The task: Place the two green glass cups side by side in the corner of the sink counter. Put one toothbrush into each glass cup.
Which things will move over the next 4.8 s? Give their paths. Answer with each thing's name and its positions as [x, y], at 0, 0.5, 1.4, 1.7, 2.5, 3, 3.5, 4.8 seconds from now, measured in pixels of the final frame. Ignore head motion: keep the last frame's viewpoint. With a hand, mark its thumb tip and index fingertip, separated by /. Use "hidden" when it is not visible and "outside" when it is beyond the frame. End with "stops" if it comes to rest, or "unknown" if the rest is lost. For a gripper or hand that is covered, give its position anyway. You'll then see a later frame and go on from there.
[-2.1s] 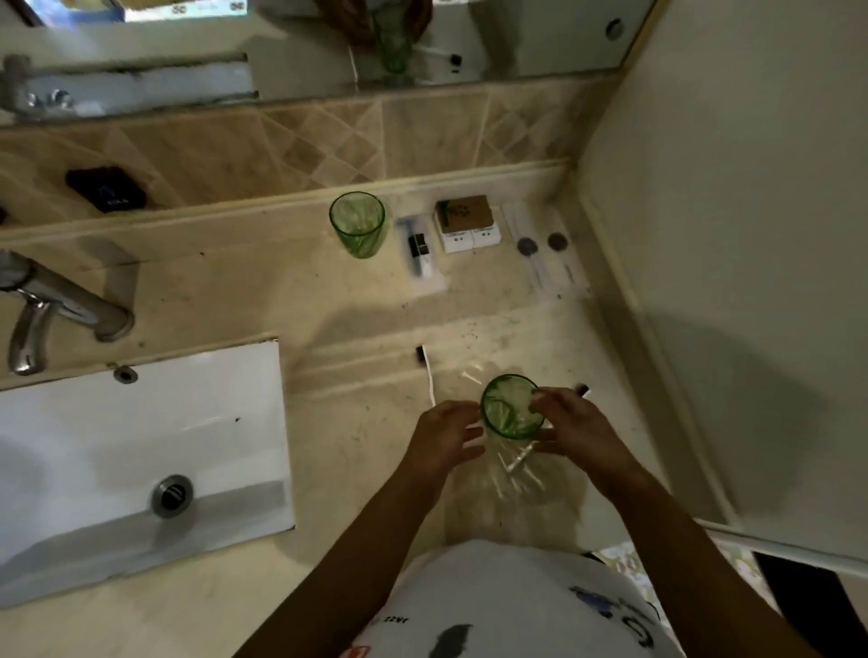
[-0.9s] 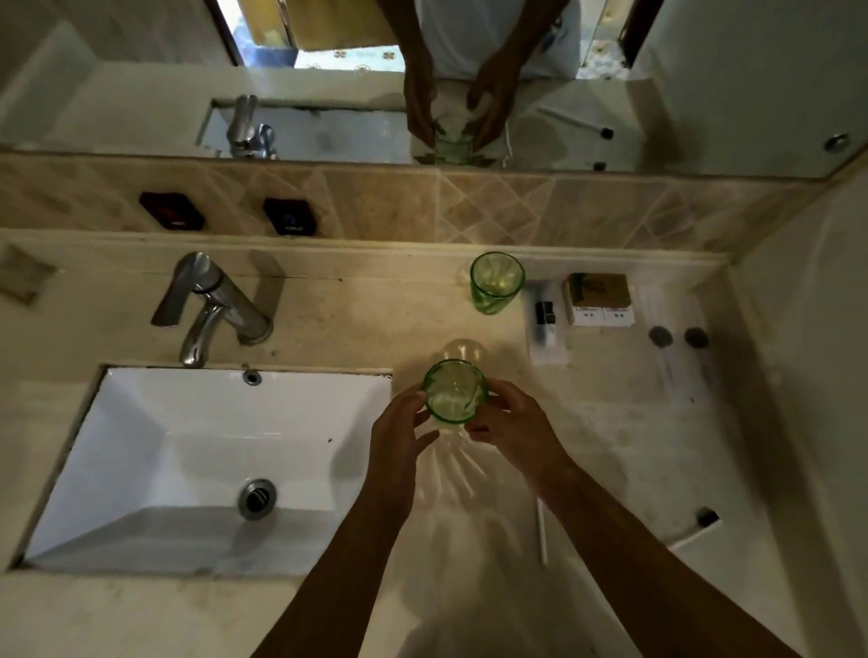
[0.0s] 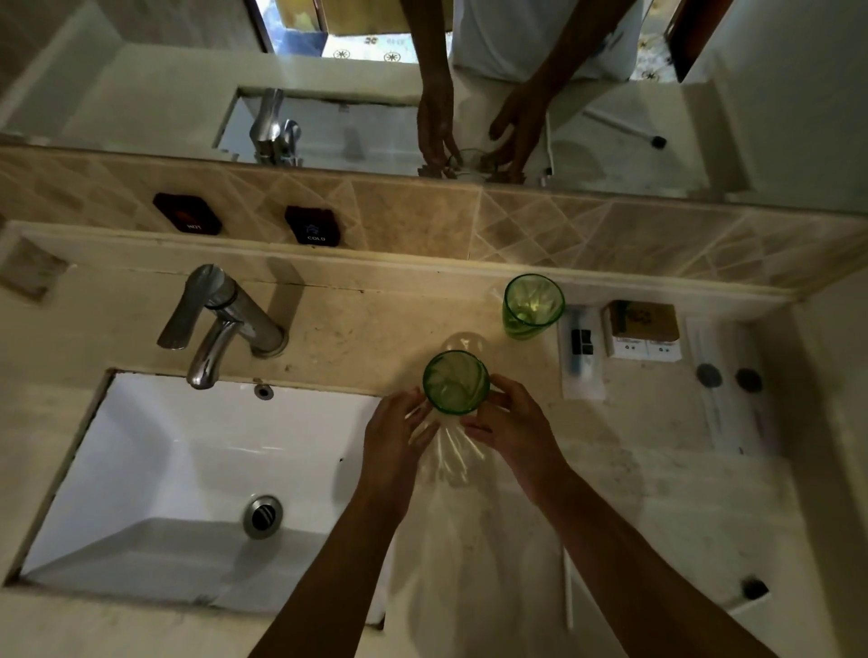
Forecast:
green glass cup: [456, 384] [445, 319] [442, 299] stops
white toothbrush with black bristles: [734, 608] [734, 608] [734, 608] [734, 608] [731, 657] [637, 465] [624, 267] [568, 281]
left hand: [414, 405]/[425, 393] [405, 337]/[416, 324] [422, 344]/[428, 334] [476, 461]/[472, 432] [495, 504]/[486, 453] [479, 411]/[459, 373] [483, 399]/[458, 356] [484, 400]/[458, 355]
right hand: [464, 407]/[478, 382] [463, 347]/[466, 328] [473, 350]/[473, 333] [532, 449]/[525, 440] [705, 607]/[711, 624] [630, 436]/[624, 445] [616, 264]/[610, 265] [564, 265]/[567, 273]

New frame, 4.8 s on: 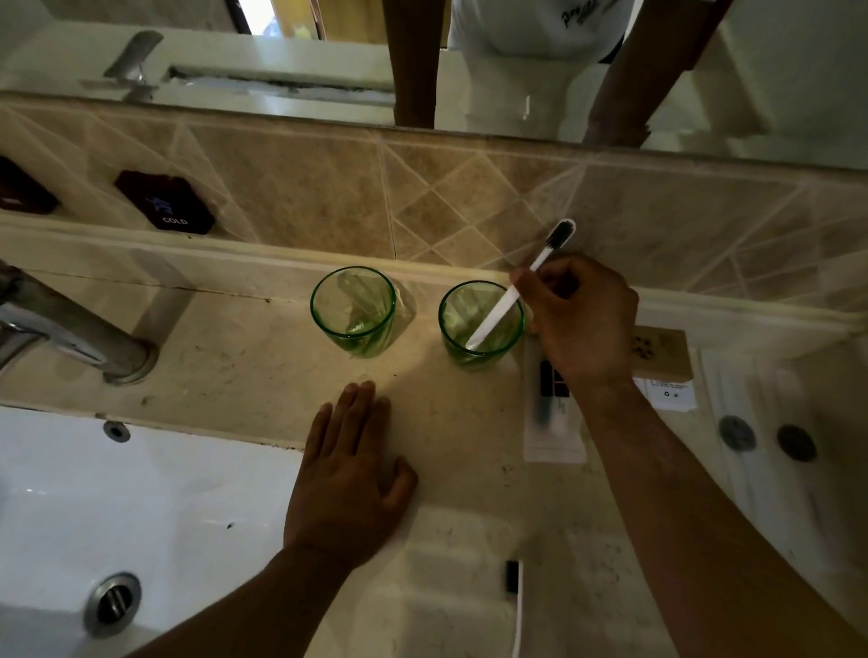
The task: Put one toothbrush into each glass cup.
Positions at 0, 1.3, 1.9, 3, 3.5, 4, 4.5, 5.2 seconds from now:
white toothbrush with black bristles: [518, 617] [518, 617] [518, 617] [415, 275] [358, 263] [363, 264] [384, 273] [389, 279]
right hand: [522, 266]/[528, 279] [518, 281]/[520, 299] [539, 352]/[538, 369] [426, 265]/[420, 276] [363, 256]/[372, 283] [367, 240]/[368, 251] [394, 244]/[400, 281] [397, 259]/[402, 299]

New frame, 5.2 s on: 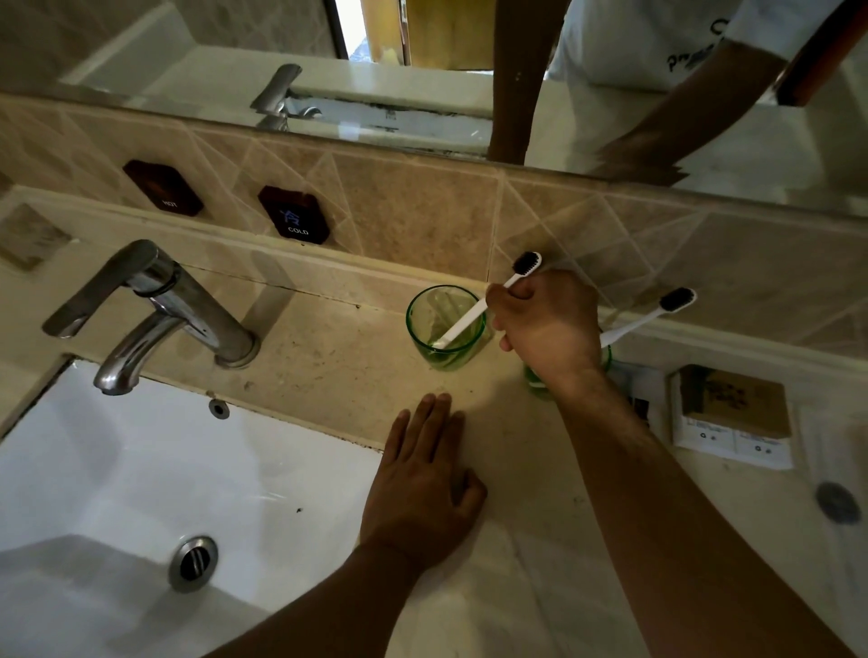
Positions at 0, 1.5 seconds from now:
right hand: [494, 284]/[494, 321] [628, 327]/[623, 351]

